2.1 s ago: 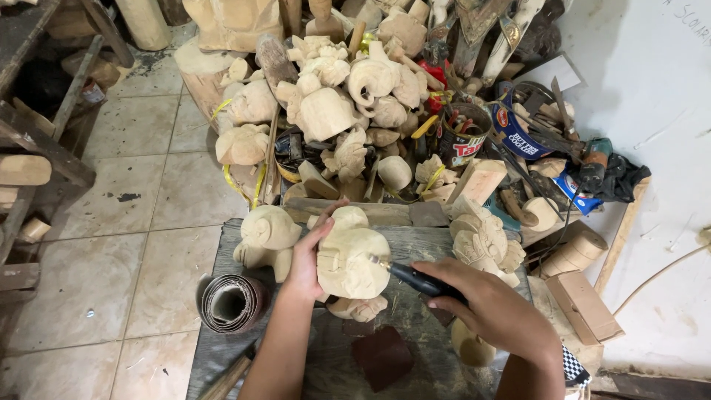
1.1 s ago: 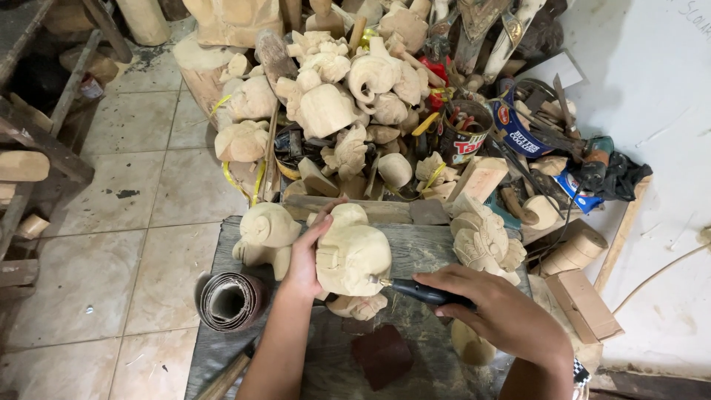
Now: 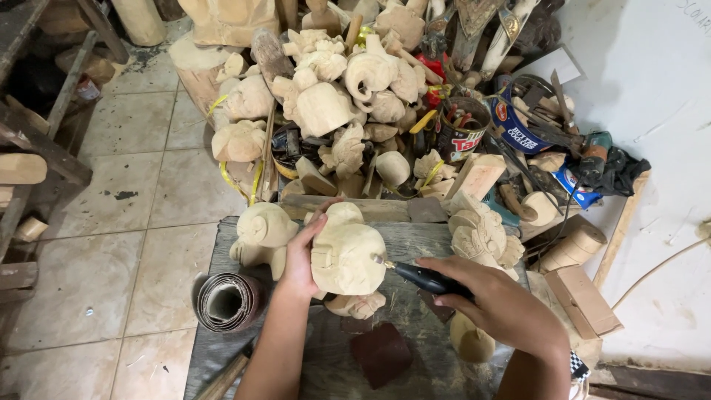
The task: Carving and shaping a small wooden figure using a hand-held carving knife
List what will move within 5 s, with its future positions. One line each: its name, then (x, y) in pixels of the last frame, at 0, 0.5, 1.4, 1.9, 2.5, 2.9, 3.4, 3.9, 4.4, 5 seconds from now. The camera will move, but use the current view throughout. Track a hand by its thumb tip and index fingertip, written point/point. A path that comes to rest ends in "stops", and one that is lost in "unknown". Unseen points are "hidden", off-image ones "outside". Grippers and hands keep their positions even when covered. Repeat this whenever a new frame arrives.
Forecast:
right hand: (439, 301)/(416, 262) (432, 301)/(417, 258) (435, 315)/(414, 269) (435, 316)/(413, 270) (434, 309)/(417, 266) (434, 305)/(420, 266) (433, 297)/(421, 260) (433, 300)/(418, 264) (439, 295)/(423, 261) (444, 298)/(420, 276)

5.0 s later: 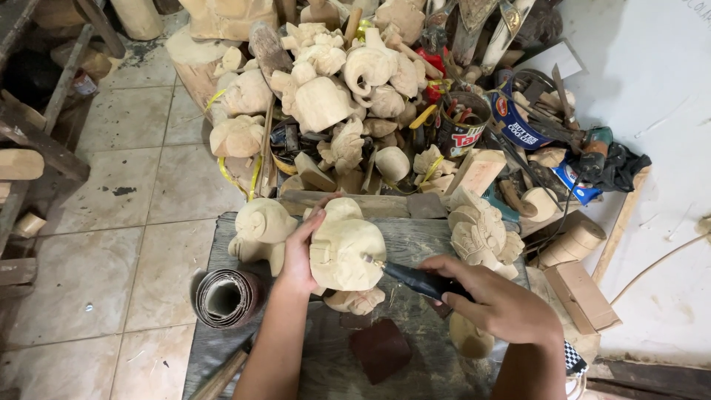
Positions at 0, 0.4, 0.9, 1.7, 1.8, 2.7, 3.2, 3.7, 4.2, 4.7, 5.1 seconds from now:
black rotary carving tool: (423, 282) (424, 276) (429, 287) (418, 280) (417, 278) (431, 261) (430, 270) (430, 267) (441, 251) (457, 232) (433, 245)
right hand: (444, 294)/(419, 272) (447, 291)/(420, 259) (456, 311)/(411, 264) (449, 320)/(404, 257) (445, 316)/(405, 253) (453, 302)/(424, 229) (450, 302)/(422, 251) (451, 297)/(414, 246) (453, 289)/(436, 227) (464, 282)/(460, 204) (444, 263)/(431, 219)

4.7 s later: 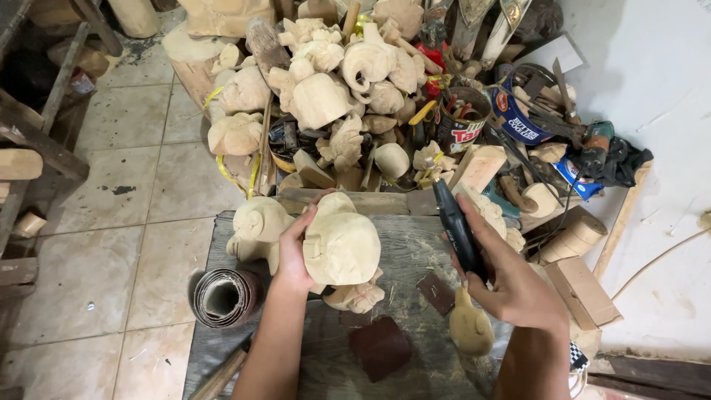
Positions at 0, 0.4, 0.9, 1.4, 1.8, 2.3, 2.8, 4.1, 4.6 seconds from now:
pale carved wooden head with rounded knob: (341, 242) (341, 243) (342, 243) (342, 242) (342, 242) (343, 243) (343, 243) (355, 245) (374, 235)
black rotary carving tool: (457, 230) (432, 241) (428, 257) (426, 260) (471, 273) stops
small brown sandpaper piece: (437, 293) (437, 293) (437, 293) (437, 293) (438, 294) (435, 295) (434, 293) (402, 236) (438, 215)
left hand: (312, 209)/(334, 194) (317, 205)/(334, 187) (318, 206)/(335, 188) (318, 206)/(336, 188) (318, 205)/(335, 188) (318, 206)/(335, 187) (318, 206)/(335, 188) (335, 219)/(343, 194) (374, 233)/(350, 191)
right hand: (464, 280)/(459, 202) (443, 261)/(431, 217) (443, 273)/(431, 241) (444, 279)/(430, 247) (431, 290)/(420, 285) (428, 291)/(418, 279) (427, 293)/(415, 281) (379, 256)/(386, 212) (411, 229)/(405, 198)

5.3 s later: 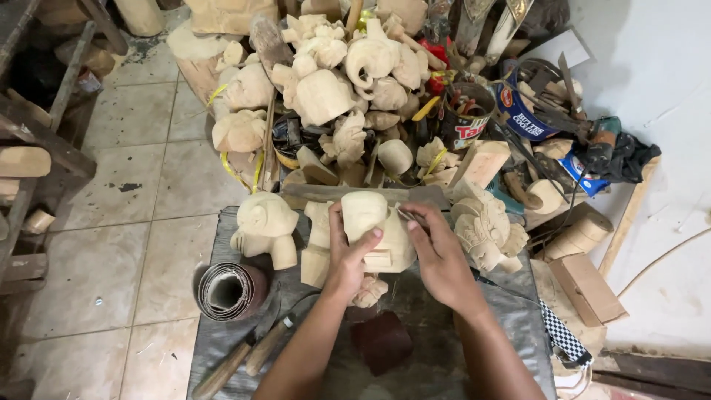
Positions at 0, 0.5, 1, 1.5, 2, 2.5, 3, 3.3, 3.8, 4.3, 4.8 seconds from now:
pale carved wooden head with rounded knob: (375, 233) (373, 233) (370, 229) (383, 233) (396, 236) (399, 239) (395, 241) (396, 241) (404, 241) (406, 242) (410, 242)
left hand: (386, 234)/(359, 203) (387, 237)/(360, 195) (386, 235)/(355, 195) (400, 241)/(372, 198) (416, 253)/(393, 201) (426, 255)/(404, 201) (427, 259)/(407, 203) (424, 259)/(403, 202) (431, 258)/(411, 194) (427, 262)/(411, 199) (426, 262)/(412, 198)
right hand: (417, 223)/(401, 205) (403, 228)/(394, 203) (398, 229)/(393, 200) (408, 227)/(411, 189) (422, 216)/(417, 186) (418, 224)/(406, 196) (408, 230)/(397, 199) (412, 229)/(399, 198) (422, 224)/(411, 195) (420, 226)/(409, 207) (423, 220)/(410, 205)

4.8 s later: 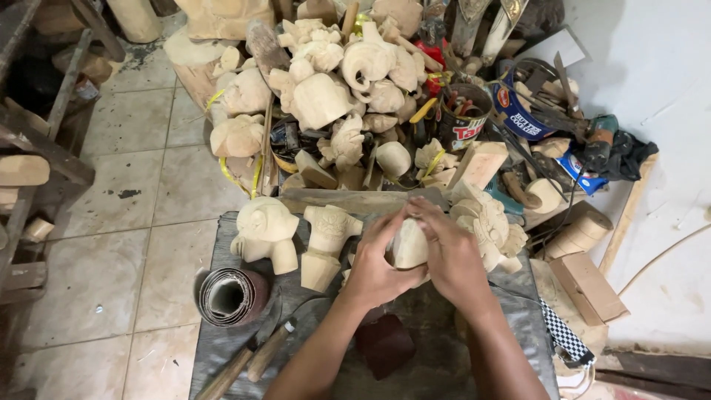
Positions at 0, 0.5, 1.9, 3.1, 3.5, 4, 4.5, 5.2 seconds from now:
left hand: (424, 264)/(409, 201) (421, 258)/(394, 198) (426, 258)/(400, 197) (426, 260)/(403, 200) (428, 263)/(405, 199) (422, 259)/(400, 200) stops
right hand: (420, 223)/(408, 208) (427, 222)/(411, 206) (424, 227)/(410, 212) (433, 223)/(416, 206) (427, 227)/(412, 207) (423, 232)/(409, 211) (426, 230)/(408, 211) (436, 227)/(416, 207)

